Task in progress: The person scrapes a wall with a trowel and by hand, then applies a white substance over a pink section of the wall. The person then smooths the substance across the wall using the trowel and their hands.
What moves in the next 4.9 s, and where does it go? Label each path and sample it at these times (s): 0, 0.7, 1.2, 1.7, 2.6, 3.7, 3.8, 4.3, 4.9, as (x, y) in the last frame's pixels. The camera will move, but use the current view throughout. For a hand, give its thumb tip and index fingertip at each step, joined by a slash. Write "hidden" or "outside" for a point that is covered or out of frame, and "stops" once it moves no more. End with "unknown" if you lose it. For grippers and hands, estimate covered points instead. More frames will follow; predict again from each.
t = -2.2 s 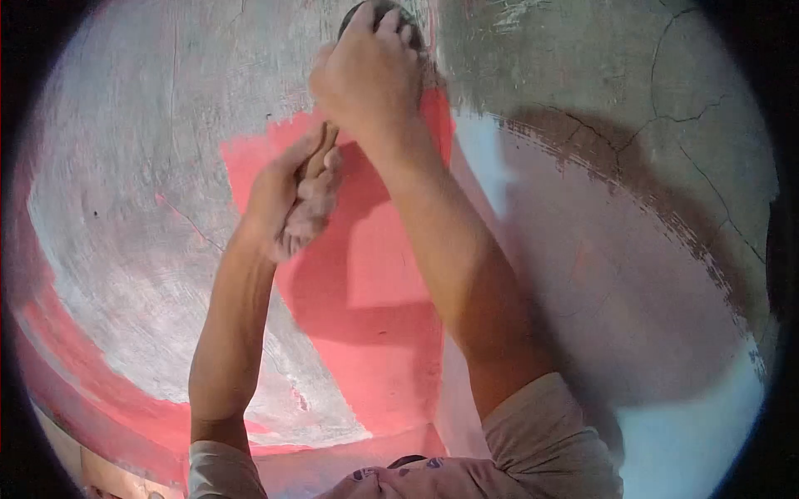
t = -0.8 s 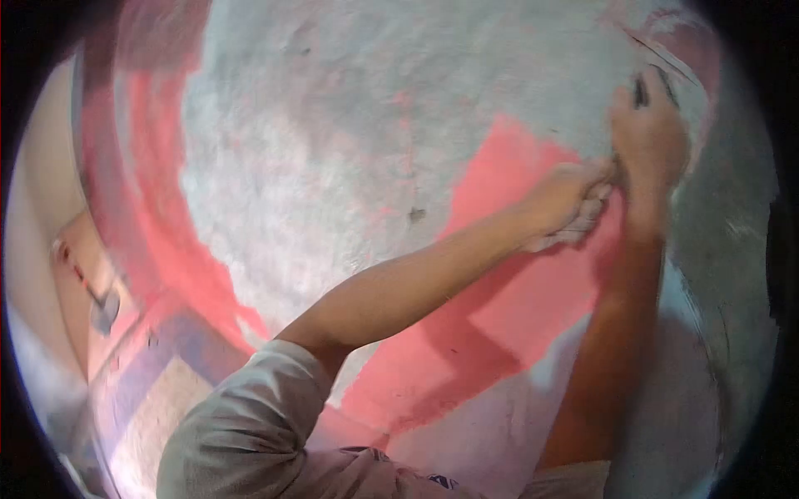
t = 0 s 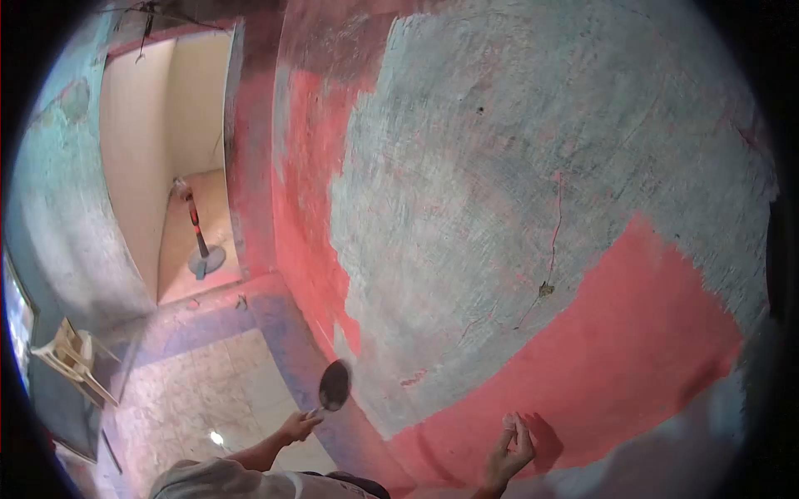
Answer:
oval metal trowel with wooden handle: (332, 390) (283, 405) (315, 393) (376, 367) (365, 335) hidden outside outside outside
left hand: (317, 422)/(311, 431) (303, 399)/(296, 402) unknown
right hand: (514, 425)/(515, 414) (453, 490)/(456, 490) unknown

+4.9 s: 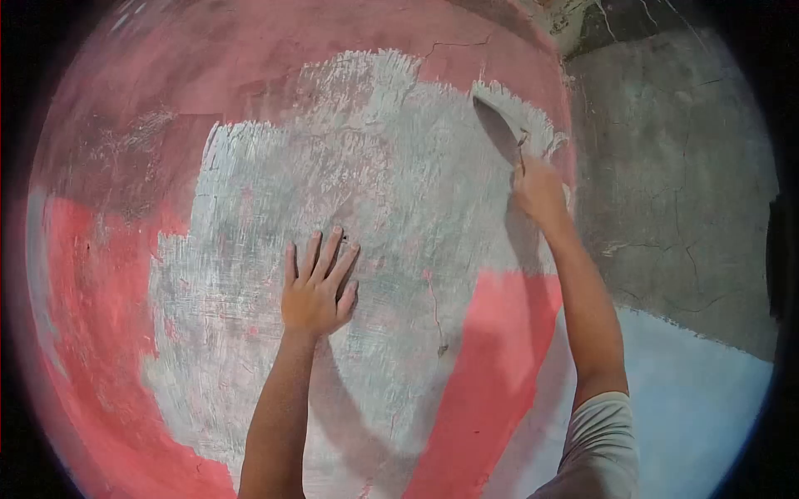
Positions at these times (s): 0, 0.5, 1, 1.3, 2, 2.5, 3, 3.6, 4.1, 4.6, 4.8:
oval metal trowel with wooden handle: (507, 122) (497, 113) (493, 101) (494, 105) (494, 90) (497, 108) (504, 114) (506, 77) (506, 113) (505, 106) (505, 82)
right hand: (520, 167)/(523, 158) (504, 158)/(508, 161) (504, 145)/(505, 146) (506, 144)/(505, 140) (506, 124)/(506, 122) (516, 143)/(516, 137) (525, 144)/(523, 137) (527, 108)/(528, 100) (529, 140)/(533, 138) (520, 136)/(521, 134) (521, 109)/(522, 109)

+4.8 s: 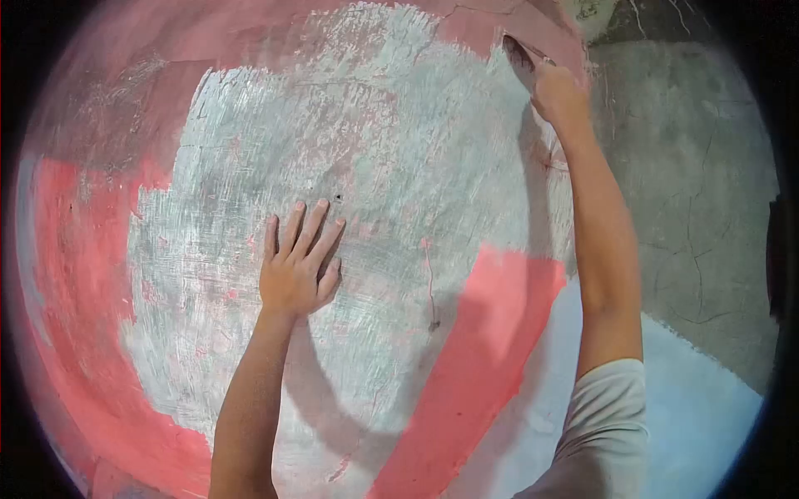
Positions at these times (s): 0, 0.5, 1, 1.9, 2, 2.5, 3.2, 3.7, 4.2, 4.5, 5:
oval metal trowel with wooden handle: (531, 52) (528, 76) (527, 57) (521, 44) (522, 60) (520, 40) (523, 47) (526, 51) (526, 74) (526, 70) (535, 55)
right hand: (544, 82)/(545, 82) (545, 108)/(543, 104) (541, 88)/(539, 85) (542, 70)/(538, 67) (545, 81)/(542, 76) (539, 65)/(536, 61) (540, 77)/(538, 71) (545, 83)/(543, 77) (534, 108)/(532, 100) (548, 104)/(545, 94) (553, 80)/(551, 72)

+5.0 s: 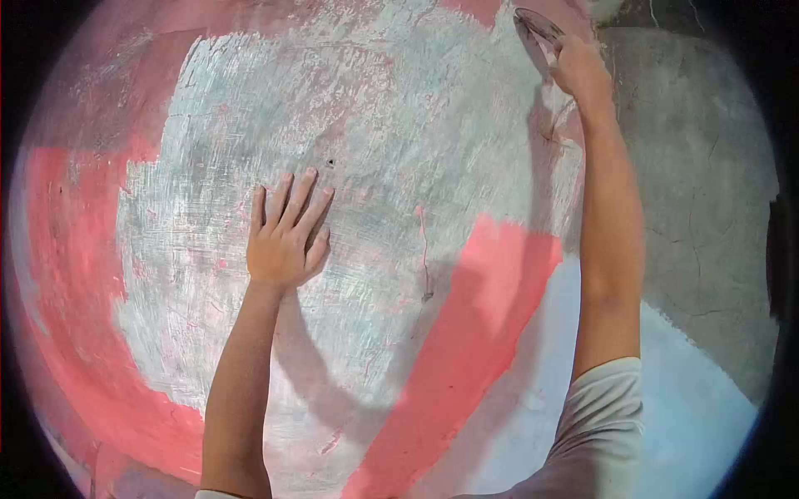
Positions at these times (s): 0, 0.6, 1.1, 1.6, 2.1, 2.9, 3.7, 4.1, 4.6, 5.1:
oval metal trowel with wooden handle: (543, 27) (536, 33) (542, 31) (536, 31) (533, 27) (544, 18) (533, 32) (545, 39) (557, 39) (554, 36)
right hand: (560, 54)/(558, 46) (556, 55)/(555, 47) (556, 57)/(553, 44) (551, 59)/(553, 46) (547, 52)/(548, 45) (560, 45)/(556, 33) (556, 62)/(553, 55) (569, 75)/(566, 67) (575, 73)/(569, 59) (571, 68)/(568, 54)

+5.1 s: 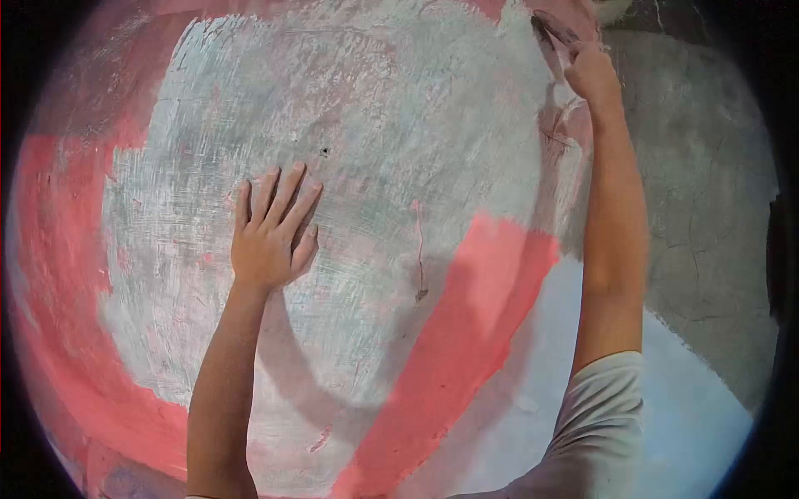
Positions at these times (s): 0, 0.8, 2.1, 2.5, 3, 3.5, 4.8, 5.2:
oval metal trowel with wooden handle: (562, 32) (536, 41) (532, 17) (532, 19) (530, 11) (522, 15) (513, 47) (506, 36)
left hand: (308, 227)/(315, 183) (308, 227)/(315, 183) (311, 227)/(314, 184) (309, 231)/(314, 189) (307, 230)/(313, 187) (306, 230)/(313, 187) (500, 94)/(476, 99) (469, 81)/(458, 60)
right hand: (578, 65)/(575, 51) (563, 76)/(560, 68) (543, 66)/(538, 53) (540, 68)/(537, 63) (542, 51)/(541, 45) (526, 55)/(526, 48) (500, 107)/(489, 87) (539, 221)/(545, 203)

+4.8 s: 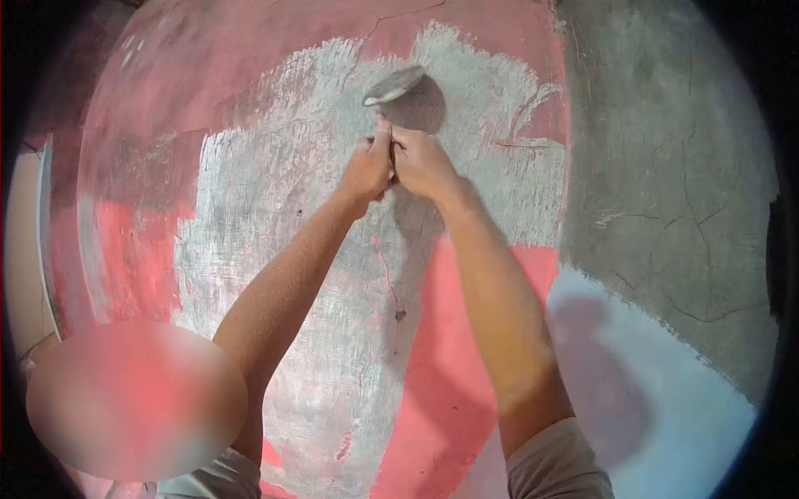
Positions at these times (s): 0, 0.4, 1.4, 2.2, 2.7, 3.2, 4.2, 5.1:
oval metal trowel with wooden handle: (391, 89) (393, 79) (409, 70) (407, 71) (418, 47) (416, 41) (429, 58) (400, 55)
left hand: (391, 135)/(389, 143) (372, 133)/(364, 119) (367, 117)/(366, 105) (368, 122)/(368, 101) (384, 90)/(382, 81) (388, 85)/(385, 75) (383, 106)/(379, 92) (355, 104)/(366, 66)
right hand: (388, 146)/(386, 132) (515, 234)/(517, 214) (519, 234)/(520, 218) (521, 236)/(522, 218) (522, 236)/(522, 219) stops

